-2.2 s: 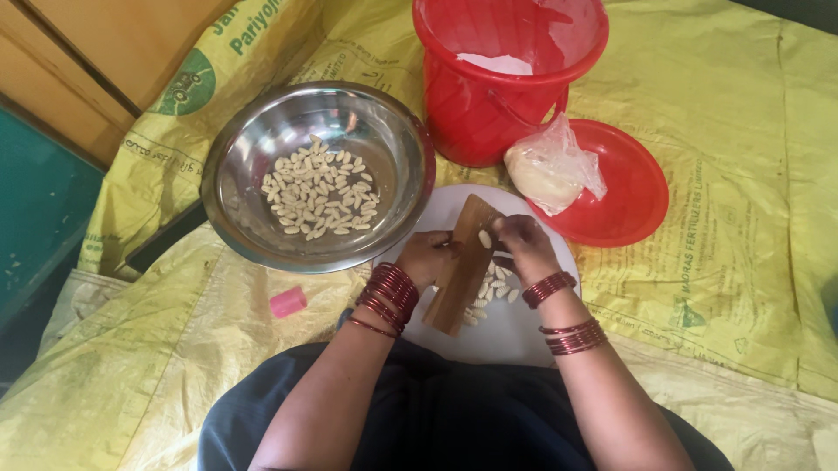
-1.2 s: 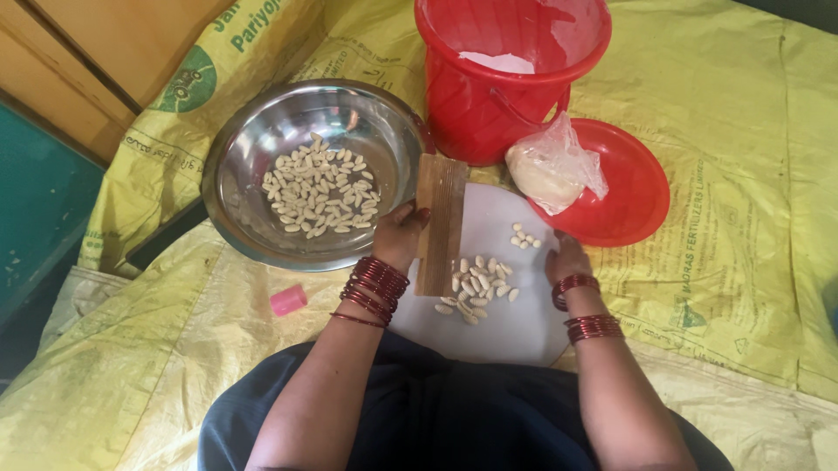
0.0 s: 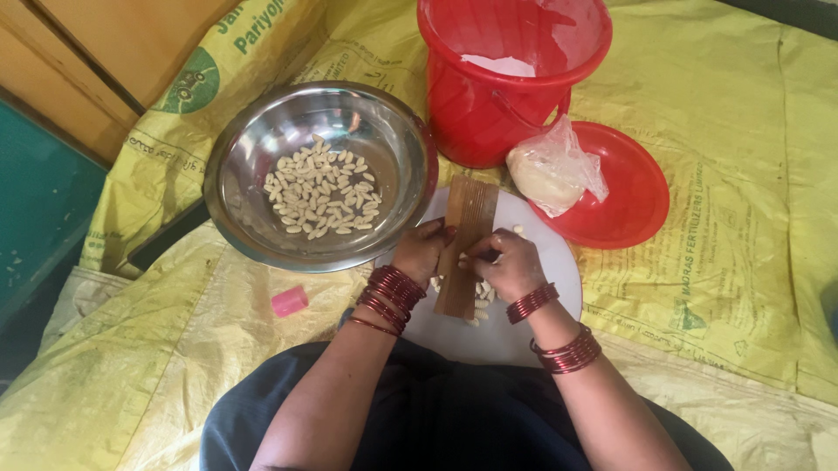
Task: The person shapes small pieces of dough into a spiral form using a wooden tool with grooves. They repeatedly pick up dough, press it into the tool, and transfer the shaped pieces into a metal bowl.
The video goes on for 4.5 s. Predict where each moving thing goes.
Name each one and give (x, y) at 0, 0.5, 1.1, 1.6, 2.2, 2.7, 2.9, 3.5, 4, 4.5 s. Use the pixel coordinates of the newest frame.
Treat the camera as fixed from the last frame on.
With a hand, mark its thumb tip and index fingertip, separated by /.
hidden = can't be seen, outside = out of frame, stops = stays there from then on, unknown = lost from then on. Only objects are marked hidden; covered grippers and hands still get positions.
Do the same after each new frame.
grooved wooden board: (466, 247) (472, 261) (458, 263) (445, 253) (446, 247) (459, 244) (464, 245) (476, 271) (457, 254) (452, 248)
small dough piece: (463, 258) (483, 248) hidden hidden hidden hidden hidden hidden hidden hidden
small dough piece: hidden hidden hidden hidden hidden (472, 247) (462, 259) (497, 240) hidden hidden
left hand: (454, 229)/(458, 223) (466, 243)/(463, 238) (460, 248)/(459, 247) (444, 239)/(437, 232) (442, 233)/(435, 227) (449, 229)/(442, 220) (451, 231)/(455, 227) (473, 254)/(472, 248) (455, 239)/(445, 239) (448, 233)/(440, 224)
right hand: (465, 263)/(474, 255) (486, 241)/(505, 236) (484, 243)/(486, 238) (537, 237)/(534, 235) (530, 262)/(536, 255) (473, 255)/(477, 244) (463, 262)/(471, 255) (506, 226)/(514, 230) (518, 229)/(507, 241) (525, 261)/(517, 240)

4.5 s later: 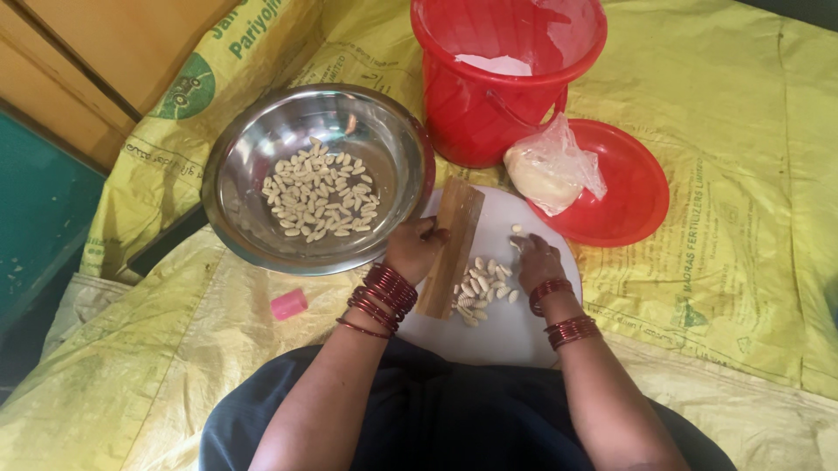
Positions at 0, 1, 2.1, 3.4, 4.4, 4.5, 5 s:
grooved wooden board: (450, 247) (456, 248) (463, 258) (453, 255) (462, 244) (465, 245) (464, 258)
small dough piece: hidden (460, 258) (473, 244) hidden hidden hidden hidden
small dough piece: hidden hidden hidden hidden (457, 258) (463, 254) (489, 234)
left hand: (447, 232)/(438, 223) (447, 228)/(439, 221) (458, 240)/(455, 242) (450, 238)/(442, 243) (450, 227)/(450, 230) (451, 232)/(454, 231) (462, 242)/(454, 245)
right hand: (525, 259)/(517, 239) (461, 263)/(469, 255) (472, 248)/(478, 233) (519, 257)/(520, 250) (458, 261)/(471, 256) (464, 256)/(481, 252) (497, 232)/(494, 235)

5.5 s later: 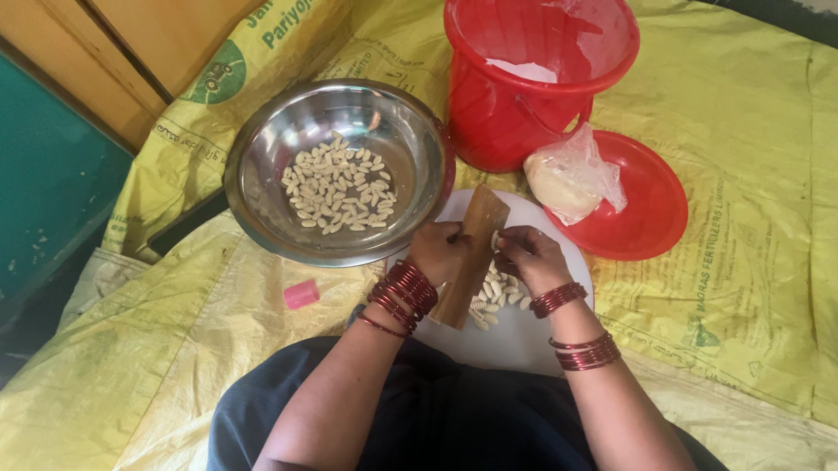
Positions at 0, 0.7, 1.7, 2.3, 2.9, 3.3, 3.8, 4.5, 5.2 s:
grooved wooden board: (470, 256) (472, 255) (477, 251) (467, 245) (467, 244) (454, 239) (463, 249) (471, 254) (456, 257)
small dough piece: hidden hidden hidden hidden hidden hidden (499, 231) (474, 251) (487, 251)
left hand: (470, 238)/(463, 241) (466, 236)/(465, 234) (470, 238)/(467, 228) (458, 238)/(456, 238) (458, 242)/(453, 243) (447, 232)/(442, 235) (454, 229)/(448, 229) (466, 236)/(461, 233) (452, 238)/(449, 240)
right hand: (503, 241)/(501, 237) (478, 255)/(483, 245) (476, 261)/(509, 235) (515, 242)/(505, 245) (535, 267)/(529, 229) (530, 254)/(528, 242) (499, 239)/(497, 228) (477, 253)/(504, 244) (519, 246)/(510, 232)

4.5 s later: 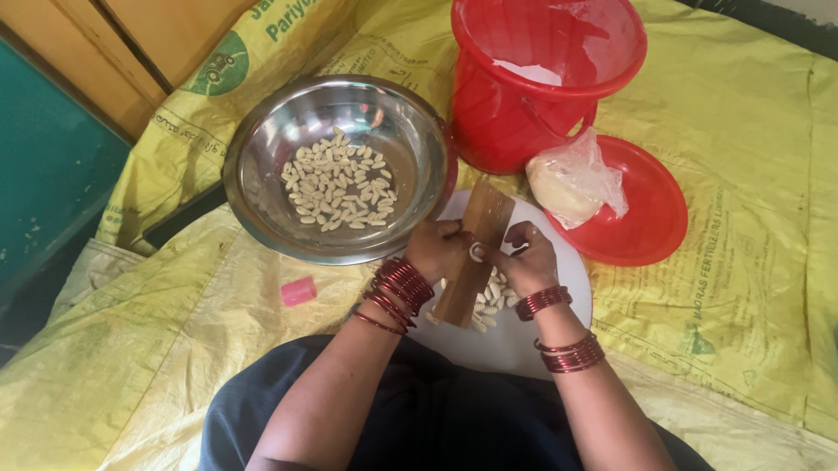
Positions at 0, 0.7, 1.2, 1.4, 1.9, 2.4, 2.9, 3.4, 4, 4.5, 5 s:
grooved wooden board: (474, 254) (459, 256) (469, 249) (472, 251) (473, 262) (471, 242) (482, 222) (560, 262) (551, 259) (548, 251) (547, 251)
small dough piece: hidden (515, 251) (472, 255) (468, 260) (491, 247) (489, 251) hidden hidden hidden hidden hidden
left hand: (469, 236)/(464, 232) (456, 237)/(452, 239) (461, 227)/(457, 226) (465, 229)/(462, 228) (471, 242)/(467, 242) (464, 241)/(458, 242) (475, 217)/(465, 199) (465, 207)/(465, 190) (366, 209)/(361, 199) (387, 251)/(391, 240) (378, 243)/(379, 241)
right hand: (480, 253)/(507, 245) (522, 247)/(513, 233) (478, 260)/(480, 257) (468, 265)/(477, 260) (499, 242)/(506, 243) (503, 237)/(506, 232) (479, 272)/(508, 204) (553, 295)/(573, 259) (547, 295)/(569, 260) (546, 286)/(571, 246) (547, 287)/(568, 245)

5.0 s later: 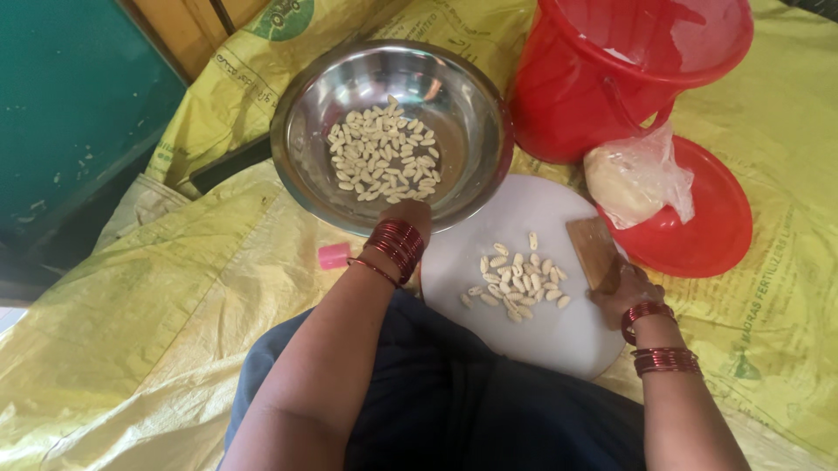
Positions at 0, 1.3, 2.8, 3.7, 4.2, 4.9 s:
grooved wooden board: (596, 256) (591, 258) (608, 274) stops
handful of shaped dough pieces: hidden hidden hidden (472, 245) (420, 178) hidden
left hand: (417, 224)/(418, 223) (458, 298)/(454, 288) (470, 291)/(469, 285) (483, 212)/(490, 222) (400, 139)/(427, 147) (491, 232)/(483, 246)
right hand: (588, 294)/(616, 253) (583, 298)/(615, 260) (480, 259)/(476, 250) (506, 231)/(501, 220) (499, 259)/(502, 240) (497, 275)/(497, 264)

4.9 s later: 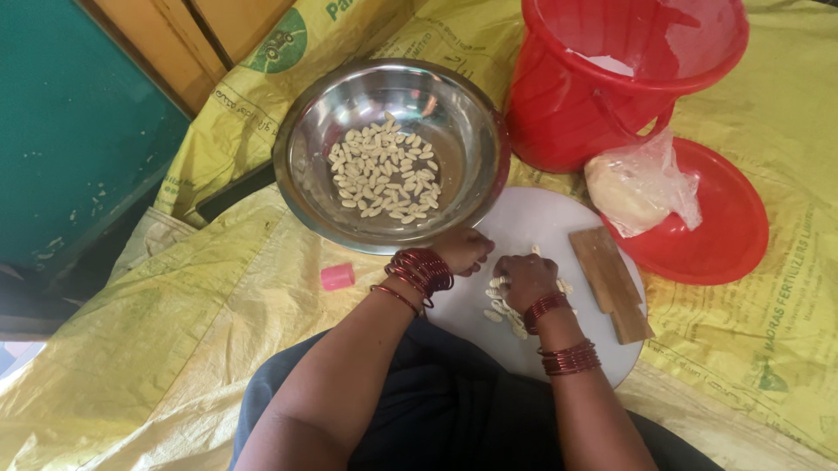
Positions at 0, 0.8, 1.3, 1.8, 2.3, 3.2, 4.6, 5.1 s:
handful of shaped dough pieces: hidden hidden hidden (500, 262) (485, 257) hidden (433, 188) hidden
left hand: (492, 245)/(484, 259) (497, 299)/(520, 274) (495, 292)/(496, 282) (501, 258)/(504, 256) (496, 238)/(501, 244) (506, 302)/(512, 289) (414, 156)/(434, 185) (476, 189)/(483, 198)
right hand: (501, 288)/(500, 277) (554, 252)/(558, 249) (542, 254)/(547, 249) (571, 256)/(572, 252) (519, 289)/(529, 281) (543, 252)/(544, 254) (529, 171)/(506, 175) (517, 232)/(516, 233)

